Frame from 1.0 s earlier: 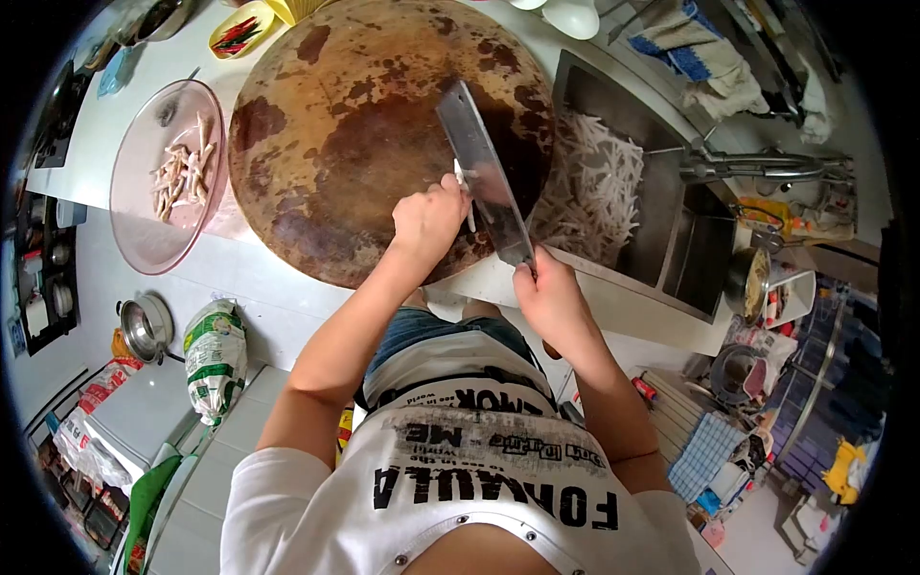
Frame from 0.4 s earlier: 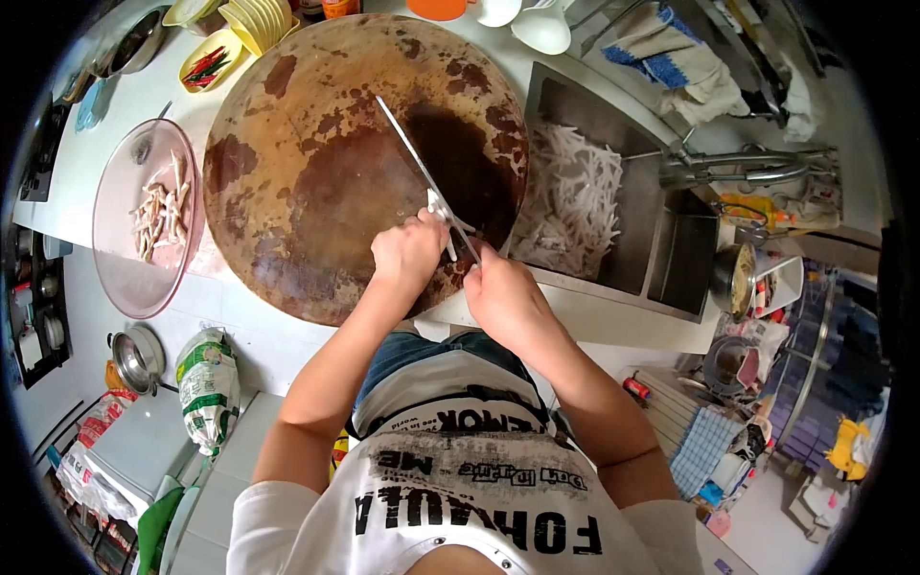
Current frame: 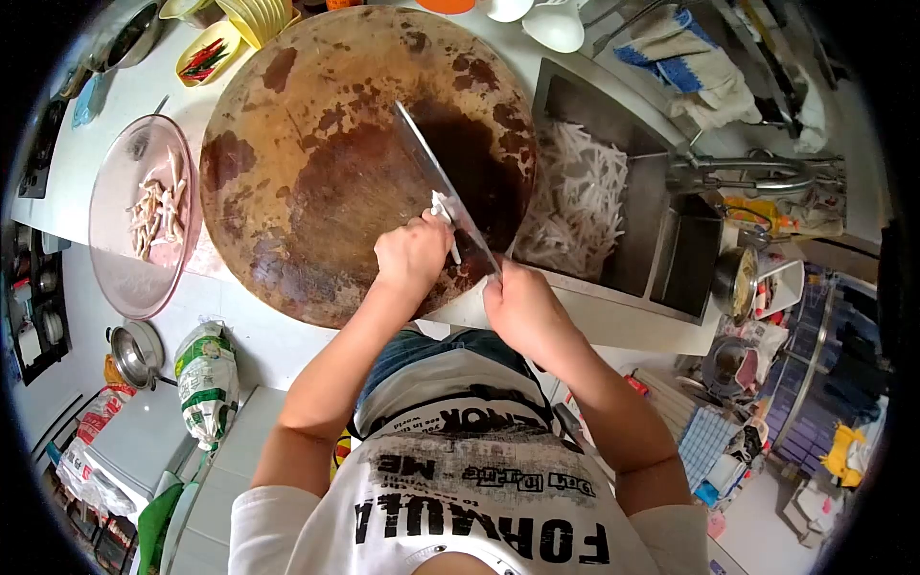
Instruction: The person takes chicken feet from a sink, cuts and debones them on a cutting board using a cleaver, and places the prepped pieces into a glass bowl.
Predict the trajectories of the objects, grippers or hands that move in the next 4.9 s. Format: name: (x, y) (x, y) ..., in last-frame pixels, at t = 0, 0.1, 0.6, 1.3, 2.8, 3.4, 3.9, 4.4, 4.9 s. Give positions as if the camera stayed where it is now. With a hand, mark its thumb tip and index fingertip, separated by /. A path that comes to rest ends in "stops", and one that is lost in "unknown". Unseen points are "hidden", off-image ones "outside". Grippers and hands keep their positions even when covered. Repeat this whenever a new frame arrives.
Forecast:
steel cleaver with wooden handle: (447, 190) (433, 170) (443, 115) (411, 101) (391, 131) (390, 142) (544, 159) (574, 187) (464, 144)
pale chicken foot: (443, 216) (444, 219) (443, 189) (407, 180) (400, 178) (392, 182) (411, 179) (453, 180) (206, 144)
left hand: (439, 226)/(425, 235) (438, 227)/(425, 235) (441, 202)/(426, 204) (404, 193)/(387, 195) (395, 183)/(386, 187) (387, 182)/(377, 190) (398, 194)/(401, 169) (441, 195)/(454, 173) (215, 160)/(217, 146)
right hand: (490, 275)/(486, 266) (479, 253)/(479, 251) (486, 226)/(490, 232) (450, 175)/(455, 186) (419, 219)/(426, 214) (419, 232)/(428, 247) (545, 257)/(549, 290) (565, 268)/(565, 298) (487, 229)/(496, 255)

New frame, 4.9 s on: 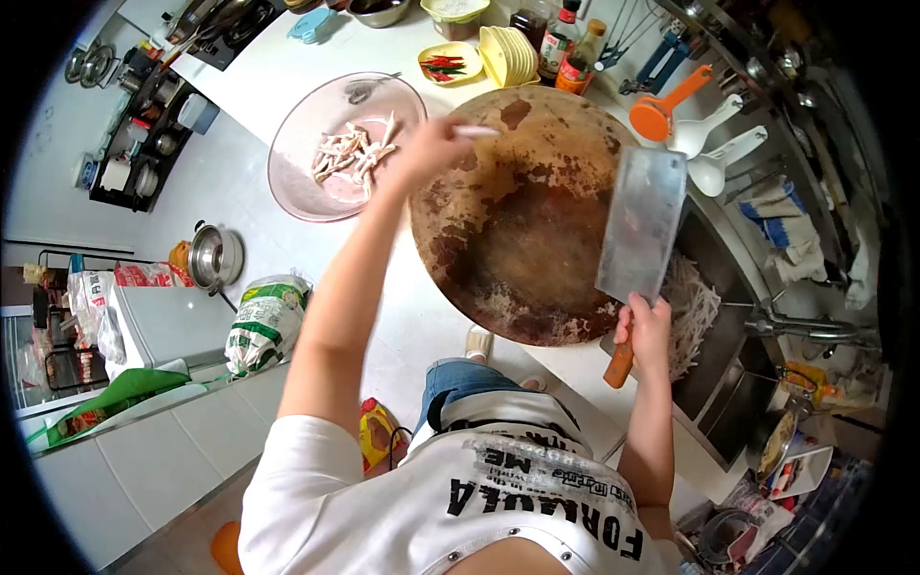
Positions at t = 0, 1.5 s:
steel cleaver with wooden handle: (640, 230) (736, 343)
left hand: (472, 146)/(473, 138) (689, 318)/(687, 315)
right hand: (632, 291)/(630, 311) (727, 386)/(731, 380)

